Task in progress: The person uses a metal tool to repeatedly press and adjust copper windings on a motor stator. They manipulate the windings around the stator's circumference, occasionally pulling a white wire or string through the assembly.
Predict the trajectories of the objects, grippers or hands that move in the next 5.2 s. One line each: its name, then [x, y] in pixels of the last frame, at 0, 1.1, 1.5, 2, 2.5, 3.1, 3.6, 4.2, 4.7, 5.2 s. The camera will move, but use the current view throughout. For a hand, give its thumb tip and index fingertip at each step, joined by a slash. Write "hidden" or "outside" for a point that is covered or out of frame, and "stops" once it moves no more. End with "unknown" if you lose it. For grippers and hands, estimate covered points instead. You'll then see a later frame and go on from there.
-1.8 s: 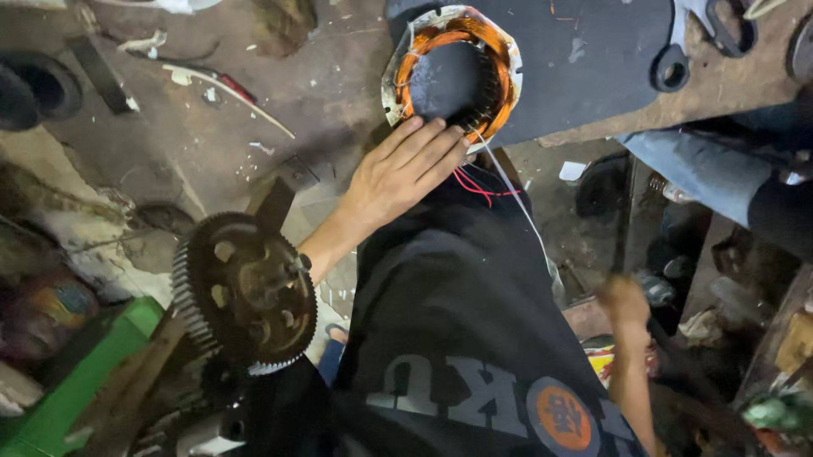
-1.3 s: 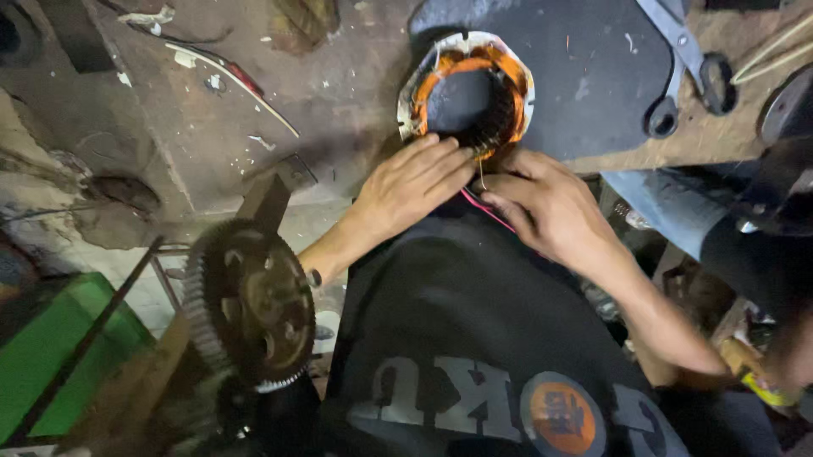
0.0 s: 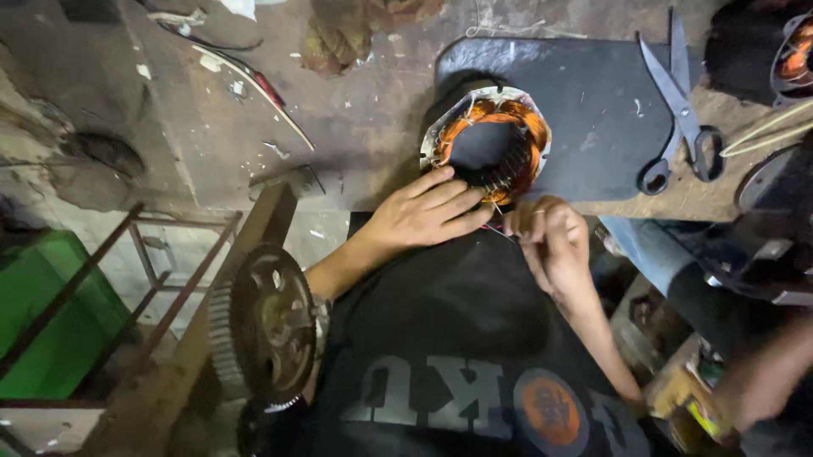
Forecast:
motor stator with copper windings: [485, 147] [482, 129] [495, 145] stops
white lacing string: [495, 223] [554, 271] [590, 321] [607, 339] [560, 266] [573, 206] [564, 206] [542, 220] [531, 230] [547, 233]
thin wire lacing needle: [498, 216] [595, 299] [586, 288] [573, 272] [557, 253] [521, 206] [514, 215] hidden hidden hidden
left hand: [467, 214]/[488, 209] [510, 260]/[525, 250] [558, 240]/[575, 236] [562, 225]/[573, 217] [548, 255]/[562, 248] [549, 186]/[553, 189] [554, 191]/[562, 190] [586, 284]/[586, 253] [539, 278]/[526, 296] [572, 285]/[578, 264]
right hand: [567, 210]/[541, 234] [583, 303]/[587, 290] [601, 351]/[608, 346] [636, 362]/[638, 363] [559, 249]/[565, 246] [538, 233]/[546, 231] [525, 228]/[533, 227] [538, 240]/[544, 240] [545, 237]/[555, 236] [586, 284]/[595, 282]

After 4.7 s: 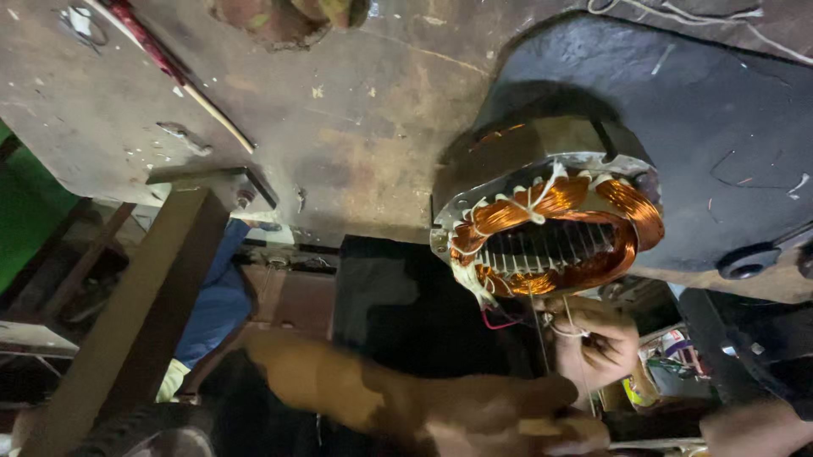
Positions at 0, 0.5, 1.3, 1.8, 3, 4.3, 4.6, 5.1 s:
white lacing string: [567, 317] [588, 341] [596, 392] [619, 358] [602, 377] [675, 371] [589, 315] [519, 311]
thin wire lacing needle: hidden hidden [592, 425] [567, 304] hidden hidden hidden hidden
left hand: [558, 399]/[535, 436] [602, 450]/[624, 438] [585, 433]/[610, 441] outside outside [562, 423]/[570, 422] [541, 425]/[538, 422] [504, 400]/[531, 413]
right hand: [580, 326]/[592, 324] [612, 408]/[623, 401] [604, 452]/[608, 446] [575, 335]/[583, 346] [552, 310]/[571, 324] [700, 341]/[702, 319] [679, 333]/[682, 322] [519, 295]/[498, 273]

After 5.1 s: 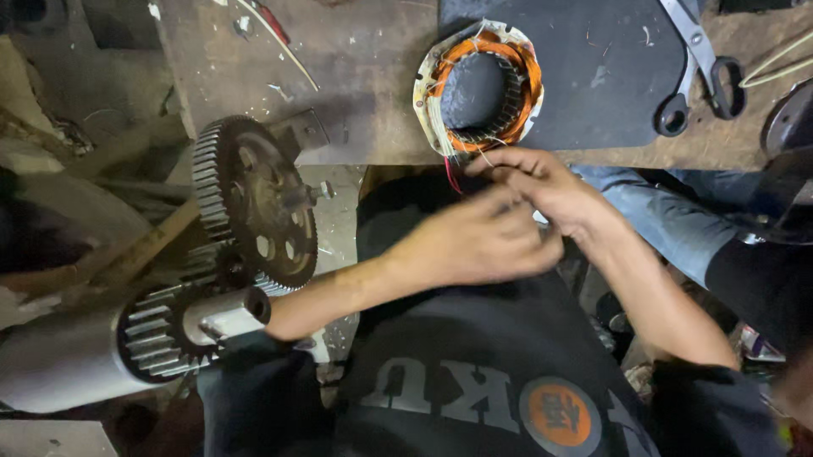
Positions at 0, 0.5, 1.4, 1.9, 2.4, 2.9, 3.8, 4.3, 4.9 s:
motor stator with copper windings: [478, 91] [472, 91] [472, 91] [474, 84] [470, 76] [469, 85] [467, 92] [467, 92] [459, 90]
white lacing string: [493, 170] [486, 164] [547, 228] [534, 182] [490, 128] [493, 131] [509, 145] [496, 134] [496, 142]
thin wire lacing needle: hidden [489, 178] hidden hidden hidden hidden [509, 145] [494, 134] [479, 135]
left hand: [514, 251]/[536, 240] [441, 177]/[471, 149] [447, 173]/[471, 146] [452, 176]/[473, 145] [456, 166]/[473, 140] [457, 165]/[472, 141] [459, 154]/[478, 137] [462, 152]/[476, 139] [456, 166]/[472, 137]
right hand: [493, 176]/[473, 171] [503, 209]/[493, 189] [580, 314]/[586, 305] [543, 194]/[545, 188] [514, 157]/[515, 141] [496, 150]/[497, 128] [535, 160]/[526, 187] [567, 105]/[552, 146] [486, 154]/[480, 128]

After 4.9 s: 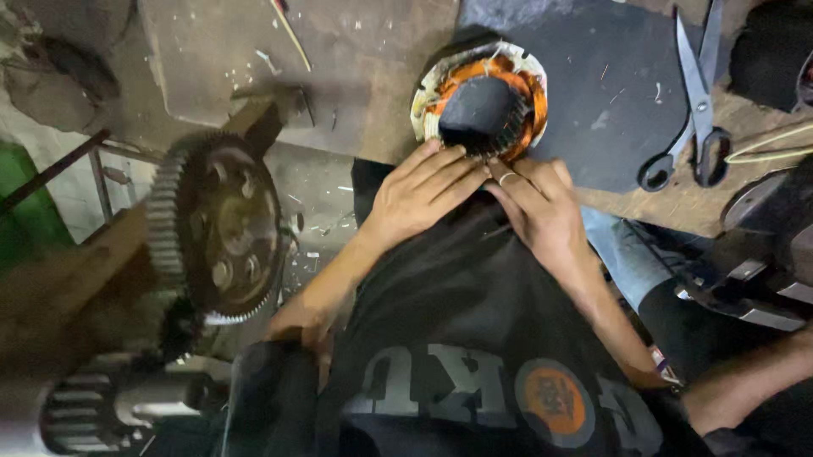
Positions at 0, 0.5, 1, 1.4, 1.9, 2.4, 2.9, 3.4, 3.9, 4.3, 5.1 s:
motor stator with copper windings: [480, 104] [488, 101] [488, 119] [525, 124] stops
white lacing string: [506, 178] [514, 181] [562, 257] [578, 309] [569, 339] [584, 235] [608, 283] [553, 225] [583, 206] [576, 215] [561, 224]
thin wire lacing needle: [490, 165] [561, 249] [604, 301] [595, 289] [581, 271] [563, 248] [644, 319] [531, 200] [537, 212] [532, 207] hidden
left hand: [459, 189]/[483, 165] [466, 198]/[489, 176] [528, 231]/[549, 220] [582, 222]/[592, 215] [571, 212]/[576, 207] [549, 241]/[583, 221] [541, 205]/[570, 204] [577, 187]/[574, 188] [599, 184]/[595, 185] [610, 195]/[613, 197] [533, 264]/[547, 248]
right hand: [492, 184]/[493, 161] [510, 190]/[508, 178] [595, 305]/[597, 298] [561, 341]/[564, 340] [566, 347]/[566, 346] [591, 274]/[595, 269] [651, 339]/[650, 329] [533, 220]/[543, 220] [528, 223]/[545, 226] [526, 224]/[540, 226] [533, 200]/[551, 201]

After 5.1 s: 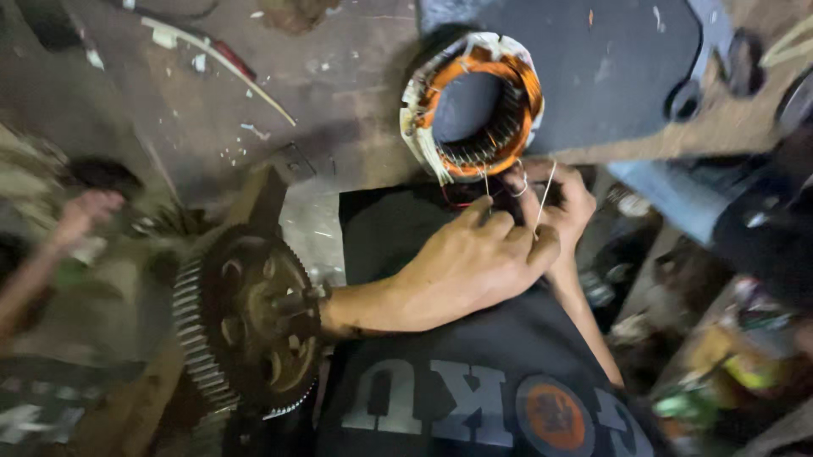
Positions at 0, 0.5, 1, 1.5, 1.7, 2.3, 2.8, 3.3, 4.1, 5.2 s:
motor stator with copper windings: [471, 107] [471, 107] [471, 107] [471, 107] [471, 107] [459, 102] [451, 84] [455, 88] [454, 85] [446, 93]
white lacing string: [545, 197] [538, 167] [532, 170] [507, 148] [506, 159] [502, 197] [486, 162] [480, 159] [521, 136] [476, 150]
left hand: [520, 254]/[531, 232] [532, 245]/[533, 228] [539, 250]/[533, 239] [554, 244]/[551, 232] [568, 204]/[573, 189] [472, 172]/[465, 141] [459, 170]/[471, 146] [456, 176]/[471, 151] stops
right hand: [512, 176]/[531, 171] [593, 172]/[582, 142] [638, 172]/[599, 149] [595, 136]/[584, 126] [530, 113]/[512, 112] [541, 170]/[521, 172] [552, 177]/[533, 193] [567, 175]/[521, 206] [552, 159]/[563, 151] [492, 165]/[483, 154]

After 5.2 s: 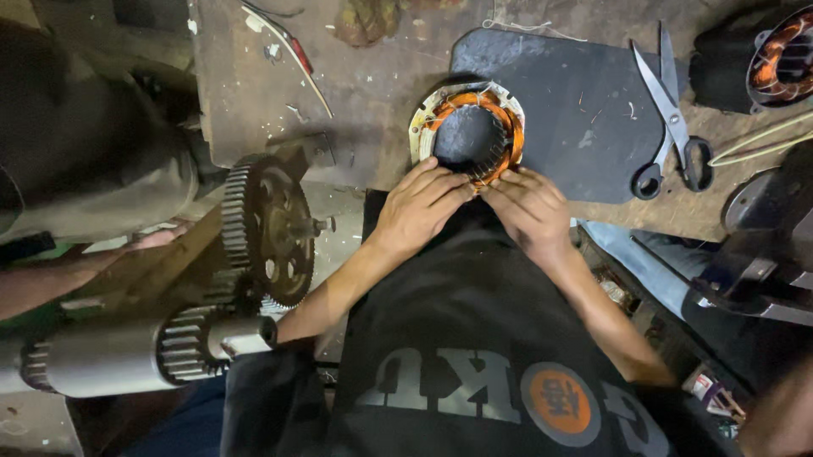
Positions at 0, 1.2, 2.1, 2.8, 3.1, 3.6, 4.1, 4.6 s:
white lacing string: [480, 188] [490, 189] [600, 343] [621, 326] [563, 255] [562, 229] [533, 198] [528, 198]
thin wire lacing needle: hidden [494, 189] hidden hidden hidden [575, 270] [526, 217] [535, 225]
left hand: [461, 202]/[472, 189] [457, 191]/[477, 181] [546, 236]/[566, 225] [566, 246]/[582, 237] [552, 254]/[570, 246] [590, 188]/[592, 195] [570, 162]/[571, 167] [554, 123]/[562, 130]
right hand: [490, 204]/[485, 191] [534, 193]/[518, 223] [588, 382]/[589, 378] [601, 361]/[605, 348] [566, 259]/[577, 263] [582, 272]/[589, 280] [539, 234]/[548, 236] [540, 236]/[551, 239]

